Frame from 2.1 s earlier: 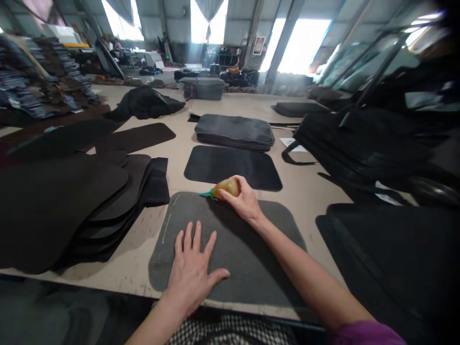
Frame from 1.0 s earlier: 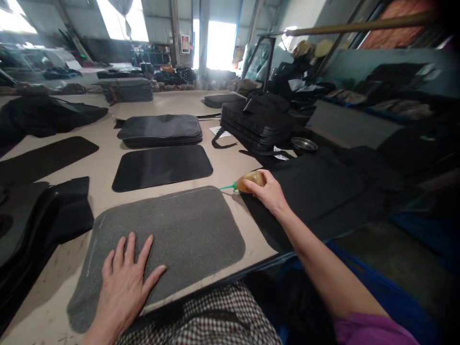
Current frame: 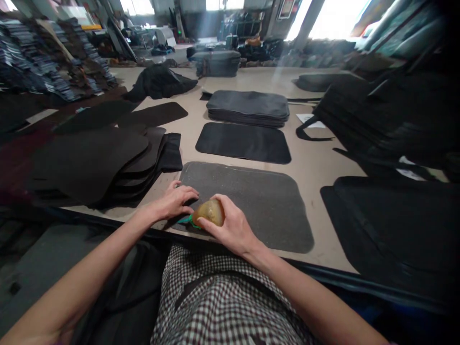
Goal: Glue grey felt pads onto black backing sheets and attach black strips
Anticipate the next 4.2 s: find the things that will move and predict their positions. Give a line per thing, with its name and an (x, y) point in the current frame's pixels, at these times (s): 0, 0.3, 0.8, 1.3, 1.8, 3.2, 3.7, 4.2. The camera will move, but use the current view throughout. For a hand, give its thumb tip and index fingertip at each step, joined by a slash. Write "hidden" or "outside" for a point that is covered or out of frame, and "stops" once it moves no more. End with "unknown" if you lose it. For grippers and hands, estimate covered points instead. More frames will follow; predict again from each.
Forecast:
glue bottle with green nozzle: (208, 213) (235, 218) (330, 237) (434, 253) (390, 202) (357, 155) (323, 156) (323, 156)
left hand: (193, 208)/(198, 201) (196, 210)/(198, 201) (194, 212)/(196, 200) (193, 208)/(197, 201) (244, 219)/(246, 204) (238, 202)/(242, 196) (174, 169)/(174, 173) (175, 165)/(174, 167)
right hand: (201, 221)/(209, 205) (227, 224)/(234, 209) (313, 237)/(314, 221) (412, 249)/(408, 238) (366, 202)/(380, 199) (357, 159)/(345, 161) (308, 159)/(328, 155) (312, 184)/(330, 170)

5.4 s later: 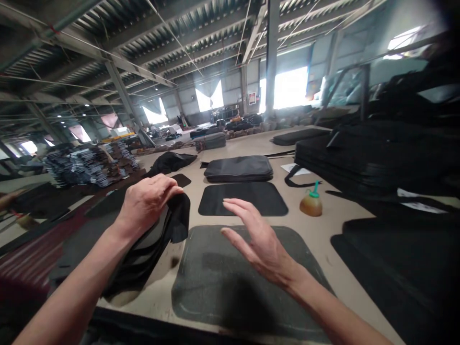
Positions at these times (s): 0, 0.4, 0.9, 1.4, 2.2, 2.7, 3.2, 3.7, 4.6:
black fabric strip: (180, 213) (233, 265) (257, 309) (277, 302) (277, 278) (278, 276) (279, 277) (275, 266) (275, 266)
black fabric strip: (180, 213) (234, 267) (278, 316) (339, 337) (330, 297) (314, 303) (298, 310) (270, 283) (215, 258)
left hand: (180, 190)/(174, 191) (200, 228)/(202, 225) (249, 283)/(241, 290) (258, 244)/(255, 253) (261, 229)/(257, 230) (264, 233)/(263, 233) (267, 236)/(266, 228) (256, 272)/(262, 284) (212, 227)/(210, 229)
right hand: (227, 231)/(223, 206) (222, 259)/(225, 263) (263, 296)/(249, 296) outside/(307, 344) (298, 300)/(295, 304) (297, 314)/(293, 311) (299, 323)/(298, 326) (262, 286)/(258, 297) (221, 287)/(217, 280)

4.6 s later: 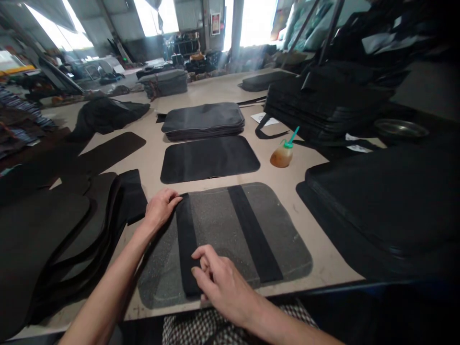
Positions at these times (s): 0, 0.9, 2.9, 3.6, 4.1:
black fabric strip: (188, 243) (182, 244) hidden (237, 218) (237, 218)
black backing sheet with printed lettering: (385, 211) (385, 211) (389, 196) (390, 198) (323, 217)
right hand: (198, 271)/(192, 264) (189, 277)/(188, 274) (379, 229)/(368, 223) (406, 235)/(399, 240) outside

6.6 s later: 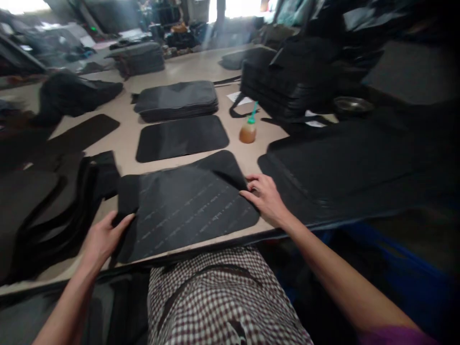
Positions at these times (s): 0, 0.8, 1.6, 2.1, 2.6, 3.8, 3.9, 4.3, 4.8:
left hand: (131, 217)/(127, 219) (131, 214)/(124, 220) (129, 216)/(117, 204) (130, 214)/(131, 202) (134, 181)/(135, 173) (137, 196)/(139, 188) (132, 215)/(135, 204) (131, 255)/(135, 244) (131, 259)/(135, 245)
right hand: (242, 192)/(249, 194) (240, 197)/(249, 194) (241, 192)/(245, 174) (243, 191)/(234, 189) (225, 193)/(220, 183) stops

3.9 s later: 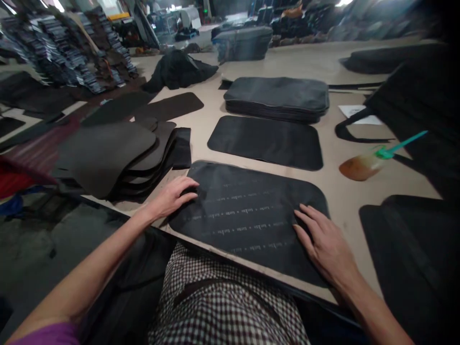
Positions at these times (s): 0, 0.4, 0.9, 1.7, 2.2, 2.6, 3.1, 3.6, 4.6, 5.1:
left hand: (196, 197)/(200, 188) (183, 231)/(187, 223) (181, 235)/(187, 223) (186, 224)/(191, 206) (208, 189)/(208, 172) (211, 182)/(210, 166) (213, 180)/(210, 164) (214, 178)/(211, 163) (215, 179)/(215, 163) (237, 188)/(233, 167)
right hand: (296, 227)/(294, 212) (296, 228)/(294, 213) (296, 229)/(294, 213) (297, 227)/(295, 212) (297, 226)/(297, 212) (303, 226)/(303, 212) (311, 188)/(311, 182) (314, 186)/(312, 184) (280, 235)/(288, 212) (270, 190)/(278, 175)

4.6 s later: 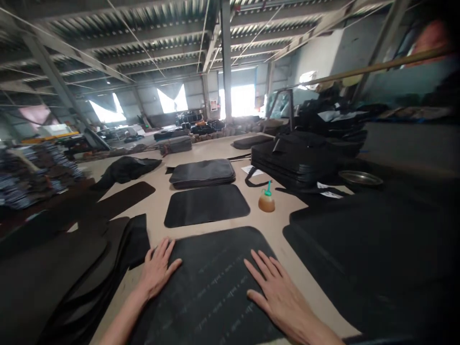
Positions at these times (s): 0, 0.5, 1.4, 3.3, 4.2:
black backing sheet with printed lettering: (212, 286) (212, 286) (212, 286) (211, 291) (206, 294)
left hand: (178, 259)/(174, 241) (199, 260)/(191, 239) (187, 323)/(179, 286) (153, 267)/(147, 265) (150, 288)/(141, 288)
right hand: (249, 293)/(244, 263) (225, 248)/(226, 231) (237, 304)/(235, 268) (264, 241)/(267, 249) (250, 227)/(256, 229)

